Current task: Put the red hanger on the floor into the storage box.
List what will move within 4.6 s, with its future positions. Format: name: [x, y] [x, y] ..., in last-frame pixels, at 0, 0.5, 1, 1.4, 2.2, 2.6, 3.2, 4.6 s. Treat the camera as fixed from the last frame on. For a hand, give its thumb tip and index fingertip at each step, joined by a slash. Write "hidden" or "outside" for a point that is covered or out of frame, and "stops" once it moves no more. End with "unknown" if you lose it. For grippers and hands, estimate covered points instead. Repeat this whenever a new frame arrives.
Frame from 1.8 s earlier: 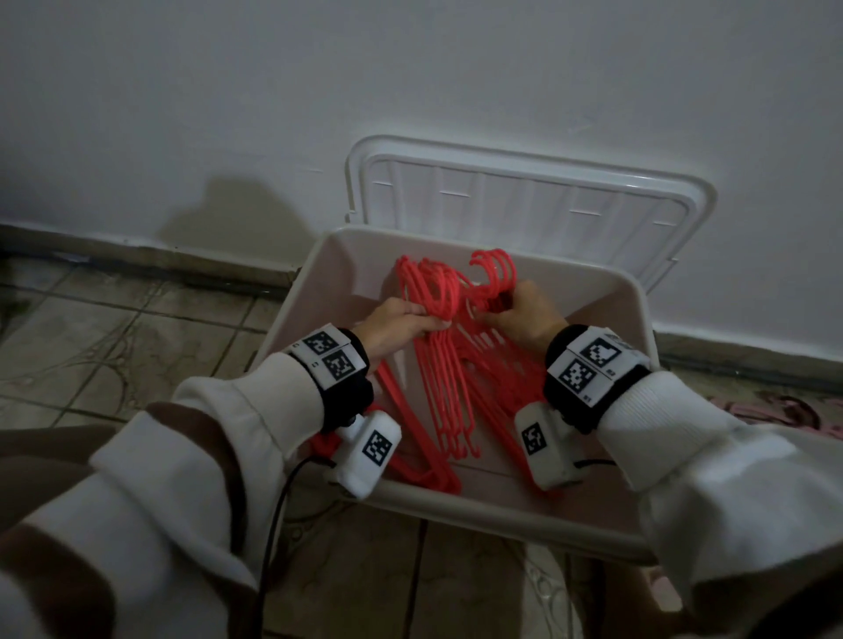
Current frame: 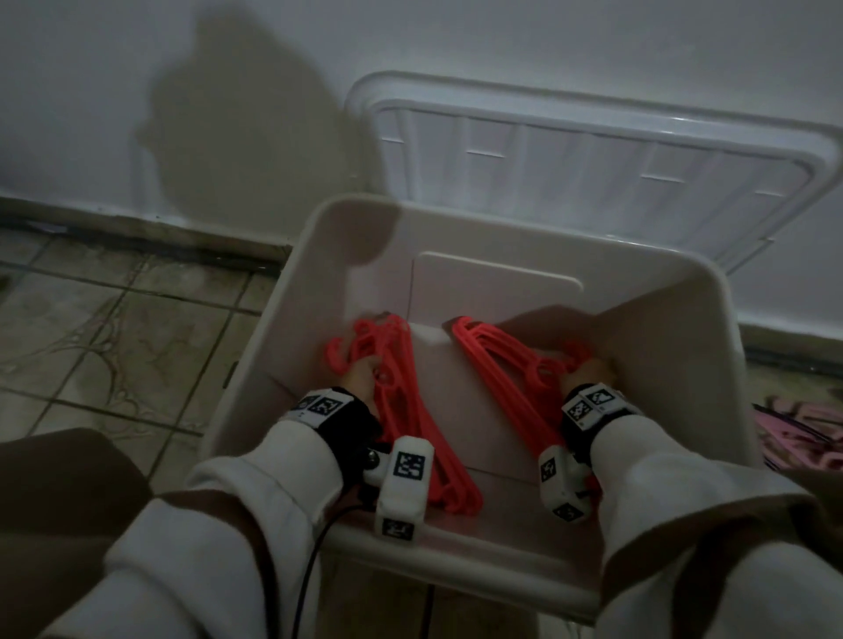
stacked bunch of red hangers: [399, 402] [388, 385] [379, 371] [429, 450] [429, 450] [429, 450] hidden hidden
stacked bunch of red hangers: hidden [516, 376] [502, 366] [505, 377] [505, 377] [505, 377] [505, 377] hidden

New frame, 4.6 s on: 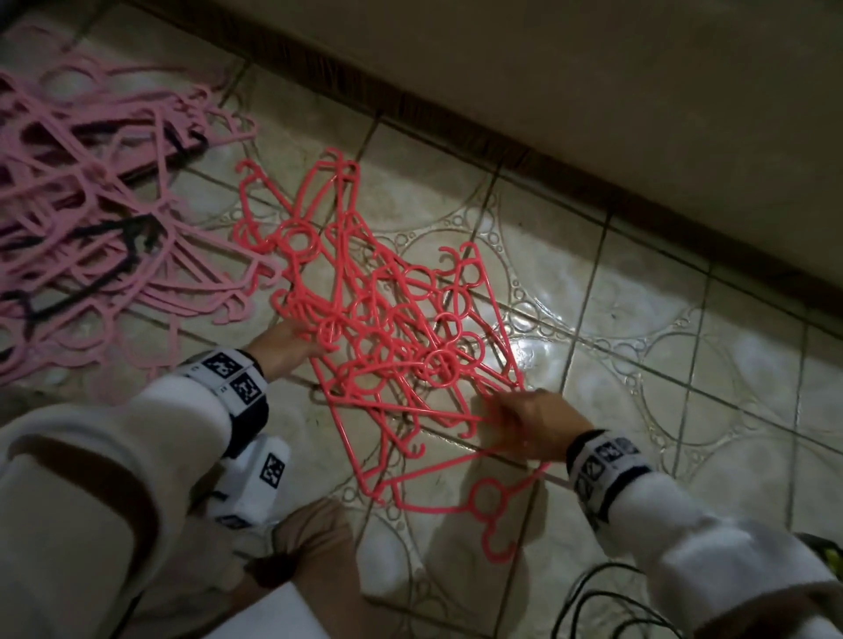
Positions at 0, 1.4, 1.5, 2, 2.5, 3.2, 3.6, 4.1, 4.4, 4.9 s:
tangled pile of red hangers: [389, 336] [351, 318] [332, 312] [361, 315] [403, 339] [389, 320] [372, 323] [360, 321] [356, 323] [350, 332]
left hand: [330, 348]/[332, 339] [304, 362]/[301, 372] [309, 363]/[315, 371] [319, 356]/[306, 350] [307, 253]/[291, 218] [318, 271]/[317, 257] [392, 374]/[351, 402] [349, 353]/[338, 352] [337, 360]/[334, 359] [334, 370]/[331, 362]
right hand: [500, 435]/[492, 407] [335, 255]/[367, 222] [300, 245]/[353, 217] [350, 232]/[377, 226] [489, 394]/[560, 379] [437, 345]/[480, 353] [388, 328]/[451, 320] [385, 343]/[410, 340] [382, 344]/[396, 342] [372, 357]/[376, 362]

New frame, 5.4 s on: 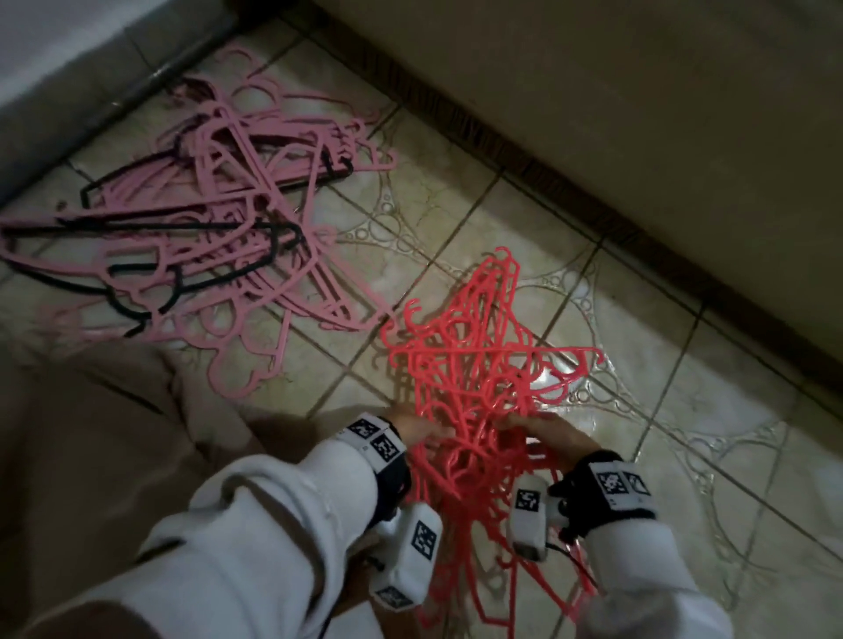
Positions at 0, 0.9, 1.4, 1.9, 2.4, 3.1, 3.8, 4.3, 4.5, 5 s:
tangled pile of red hangers: [474, 408] [504, 392] [441, 169] outside hidden outside outside outside outside outside
left hand: [461, 428]/[439, 432] [485, 428]/[480, 419] [409, 237]/[408, 239] outside unknown
right hand: [491, 424]/[493, 429] [533, 397]/[530, 398] [470, 195]/[470, 191] outside unknown

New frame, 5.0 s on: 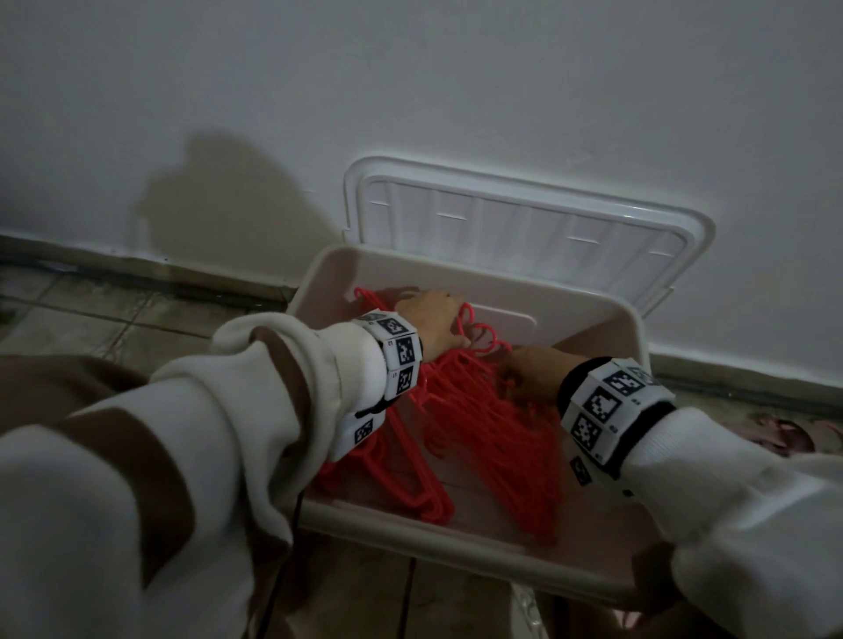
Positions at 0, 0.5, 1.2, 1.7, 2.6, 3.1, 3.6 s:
single red hanger: [454, 362] [423, 333] [424, 306] [425, 301] [438, 287] [407, 292] [412, 306]
single red hanger: hidden hidden hidden [468, 375] [471, 370] [497, 371] [503, 367]
left hand: [471, 339]/[459, 308] [442, 262]/[423, 249] [438, 232]/[419, 223] [409, 202]/[385, 211] [370, 223]/[376, 241] [337, 236]/[341, 258] [347, 239]/[350, 256]
right hand: [509, 387]/[500, 380] [498, 377]/[498, 362] [447, 363]/[442, 347] [456, 345]/[455, 333] [456, 318]/[450, 319] [491, 328]/[490, 335] [514, 329]/[507, 329]

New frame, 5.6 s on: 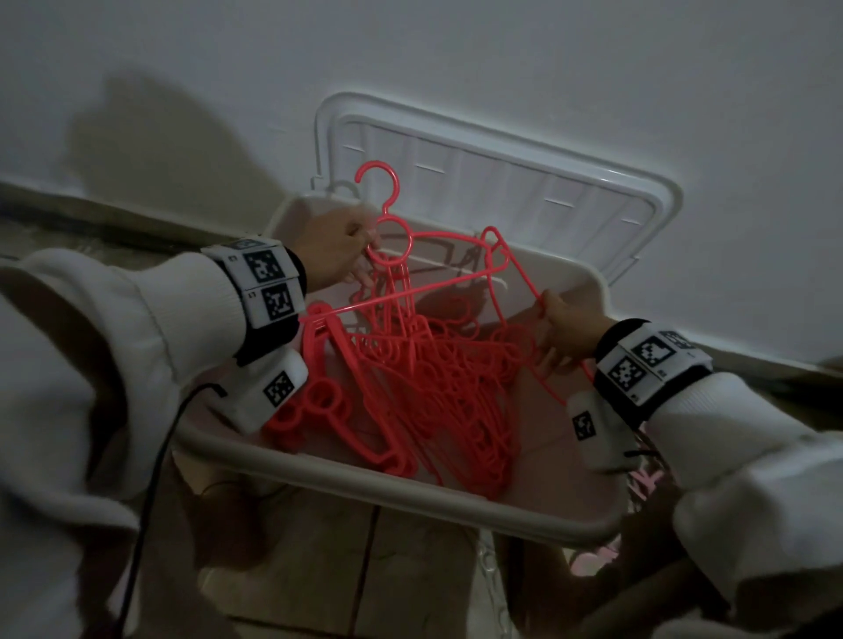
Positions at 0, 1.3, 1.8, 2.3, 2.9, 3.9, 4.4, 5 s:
single red hanger: [393, 261] [389, 269] [400, 264] [399, 266] [393, 279] [391, 292] [383, 286] [373, 279]
single red hanger: [524, 329] [525, 345] [533, 346] [532, 348] [522, 361] [527, 324] [487, 265] [420, 207]
left hand: [370, 224]/[378, 241] [358, 241]/[374, 258] [374, 233]/[378, 251] [374, 231]/[372, 239] [373, 249]/[368, 246] [371, 261]/[363, 266] unknown
right hand: [528, 312]/[531, 324] [562, 372]/[547, 364] [582, 399]/[592, 400] [608, 425]/[606, 415] [620, 424]/[602, 405] [614, 355]/[604, 364] [549, 319]/[567, 327] [479, 294]/[520, 288]

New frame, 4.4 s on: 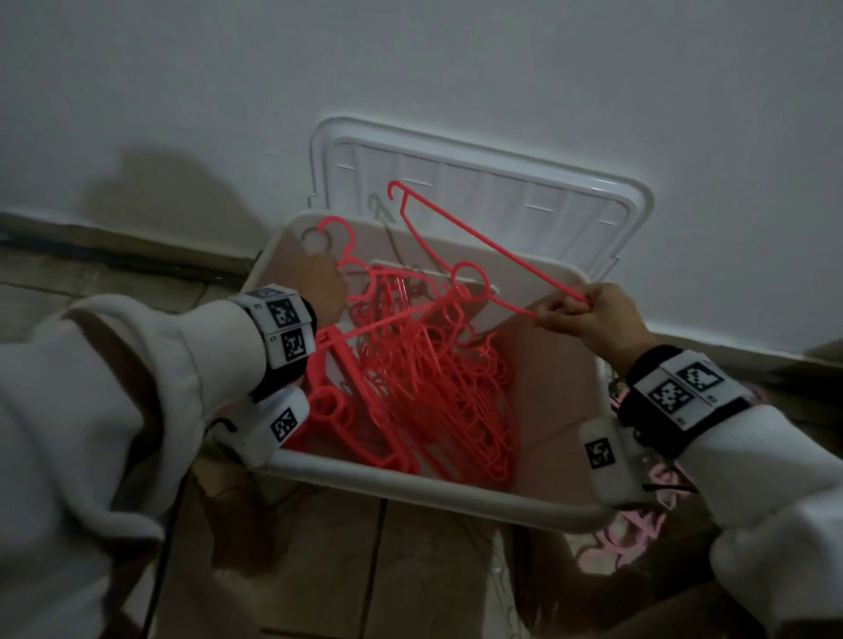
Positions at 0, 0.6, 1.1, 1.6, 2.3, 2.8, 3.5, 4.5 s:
single red hanger: [377, 291] [368, 285] [378, 271] [355, 283] [359, 276] [339, 247] [361, 265] [342, 274]
single red hanger: [474, 267] [408, 216] [386, 261] [359, 277] [364, 270] [344, 242] [366, 258] [345, 269]
single red hanger: hidden hidden hidden hidden [442, 357] [469, 301] [458, 238] [340, 262]
right hand: [535, 315]/[553, 322] [466, 293]/[504, 285] [408, 359]/[402, 351] [458, 357]/[474, 349] [454, 338]/[458, 338] [525, 276]/[530, 296] [500, 277]/[507, 285] [427, 351]/[448, 359]

